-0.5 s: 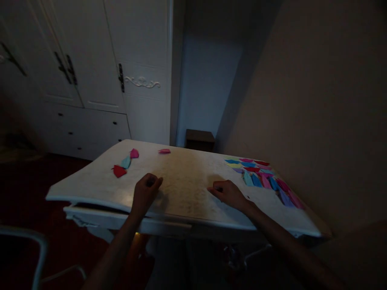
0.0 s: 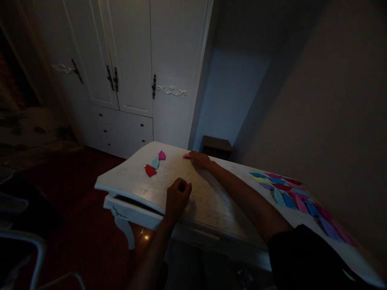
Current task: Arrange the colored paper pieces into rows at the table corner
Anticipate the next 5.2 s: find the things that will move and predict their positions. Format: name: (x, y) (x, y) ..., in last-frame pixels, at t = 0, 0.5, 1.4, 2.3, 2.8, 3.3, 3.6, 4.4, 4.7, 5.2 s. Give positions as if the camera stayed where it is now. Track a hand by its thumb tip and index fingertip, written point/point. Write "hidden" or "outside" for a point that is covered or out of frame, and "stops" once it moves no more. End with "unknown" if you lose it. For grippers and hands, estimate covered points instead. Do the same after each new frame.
pink paper boat: (187, 156) (191, 161) (245, 189) (309, 220) (308, 218) (306, 212) (308, 214) (313, 220) stops
right hand: (193, 161)/(188, 156) (195, 164)/(193, 162) (252, 191)/(246, 190) (324, 223)/(317, 218) (307, 227)/(302, 219) (307, 224)/(305, 213) (309, 226)/(307, 217) (274, 207)/(271, 221) (260, 213)/(255, 223) (260, 224)/(249, 217)

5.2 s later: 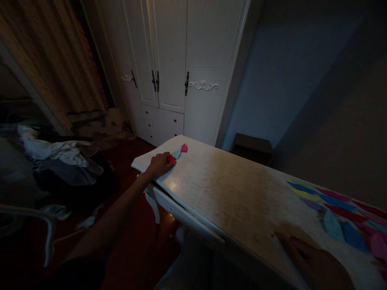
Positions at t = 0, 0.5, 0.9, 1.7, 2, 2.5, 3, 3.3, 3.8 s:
red paper boat: (172, 160) (178, 164) (254, 197) (368, 268) (368, 268) (362, 259) (363, 263) stops
left hand: (175, 163)/(171, 155) (181, 169)/(178, 160) (261, 208)/(254, 192) outside/(359, 262) outside/(363, 267) (375, 278)/(353, 250) (273, 207)/(277, 209) (224, 195)/(226, 200) (209, 191)/(215, 194)
right hand: (288, 248)/(273, 234) (285, 243)/(276, 235) (277, 235)/(279, 248) (282, 237)/(278, 223) (281, 236)/(278, 222) (282, 238)/(277, 225) (277, 238)/(278, 249) (279, 238)/(283, 257) (219, 174)/(222, 179)

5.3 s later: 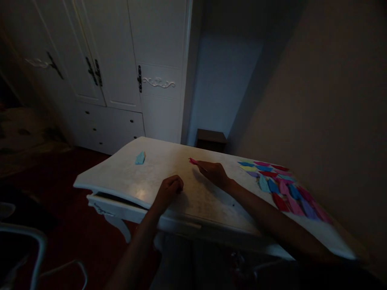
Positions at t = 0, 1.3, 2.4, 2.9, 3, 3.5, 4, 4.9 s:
magenta paper boat: (193, 161) (266, 199) (269, 200) stops
light blue paper boat: (140, 158) (140, 158) (140, 158) (140, 158) (140, 158) (142, 158) (173, 163) (254, 183)
left hand: (180, 184)/(181, 190) (185, 185)/(183, 187) (184, 185)/(184, 190) (160, 172)/(161, 168) (147, 165)/(145, 160) (144, 162)/(141, 158) (177, 168)/(173, 162) (254, 192)/(249, 186)
right hand: (200, 168)/(193, 163) (279, 213)/(270, 207) (242, 198)/(243, 211) (233, 201)/(239, 216) (233, 202)/(239, 217) (234, 203)/(238, 217) (232, 203)/(238, 217) (231, 205)/(232, 212)

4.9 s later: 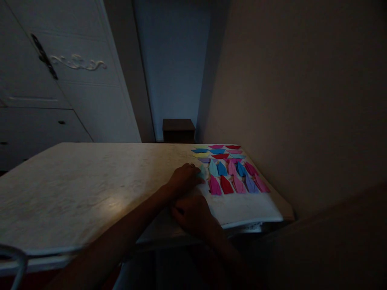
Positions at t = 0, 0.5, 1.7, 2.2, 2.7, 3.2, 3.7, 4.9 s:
left hand: (203, 182)/(199, 176) (198, 181)/(201, 169) (197, 183)/(201, 174) (152, 185)/(144, 192) (129, 188)/(110, 204) (131, 190)/(111, 205) (131, 190)/(112, 205) (131, 188)/(115, 203)
right hand: (172, 208)/(176, 214) (172, 207)/(177, 215) (171, 204)/(181, 215) (175, 201)/(191, 214) (175, 201)/(195, 212) (177, 201)/(195, 212) (176, 203)/(195, 213) (179, 202)/(192, 217)

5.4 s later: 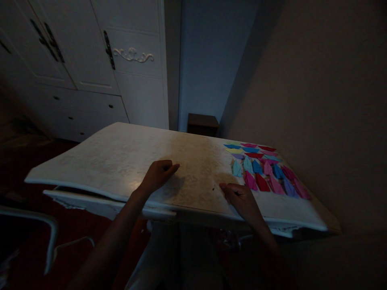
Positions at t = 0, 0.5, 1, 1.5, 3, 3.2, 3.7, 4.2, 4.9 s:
yellow paper boat: (235, 151) (235, 151) (235, 151) (235, 151) (235, 151) (235, 151) (235, 151) (229, 152) (222, 154)
blue paper boat: (232, 146) (232, 146) (232, 146) (232, 146) (232, 146) (232, 146) (232, 146) (229, 147) (224, 147)
left hand: (179, 165)/(165, 174) (179, 166)/(166, 174) (172, 164)/(172, 160) (173, 163)/(174, 163) (171, 163)/(174, 164) (170, 163)/(173, 163) (175, 164)/(177, 165) (255, 151)/(249, 139) (256, 158)/(252, 148)
right hand: (222, 184)/(230, 202) (222, 184)/(230, 202) (222, 183)/(230, 200) (225, 180)/(230, 199) (225, 176)/(229, 196) (224, 175)/(229, 197) (266, 166)/(263, 187) (262, 150)/(265, 143) (255, 149)/(255, 146)

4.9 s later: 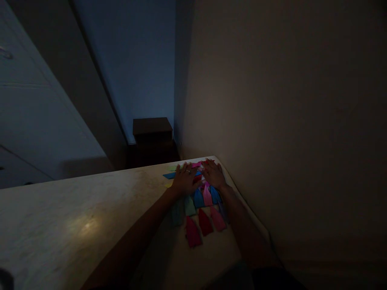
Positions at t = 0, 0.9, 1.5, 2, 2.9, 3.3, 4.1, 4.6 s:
magenta paper boat: (193, 232) (193, 232) (193, 232) (193, 232) (158, 276) hidden hidden hidden
light blue paper boat: (177, 215) (161, 234) (161, 242) (161, 242) hidden hidden hidden hidden
lavender paper boat: (228, 226) (228, 226) (217, 232) hidden hidden hidden hidden hidden
yellow paper boat: (169, 184) hidden hidden hidden (73, 273) (73, 272) hidden hidden
blue paper boat: (170, 176) (126, 199) (88, 226) hidden hidden hidden hidden hidden
red paper boat: (197, 179) (161, 201) (139, 223) (132, 234) hidden hidden hidden hidden
light blue paper boat: (189, 205) (162, 218) (162, 216) (162, 216) hidden hidden hidden hidden
left hand: (202, 182)/(198, 168) (161, 193)/(163, 188) (129, 212)/(137, 206) (78, 253)/(101, 231) outside/(139, 287) outside/(134, 274) (61, 281)/(56, 259) (64, 277)/(52, 256)
right hand: (201, 169)/(202, 162) (193, 178)/(193, 168) (211, 204)/(217, 187) unknown

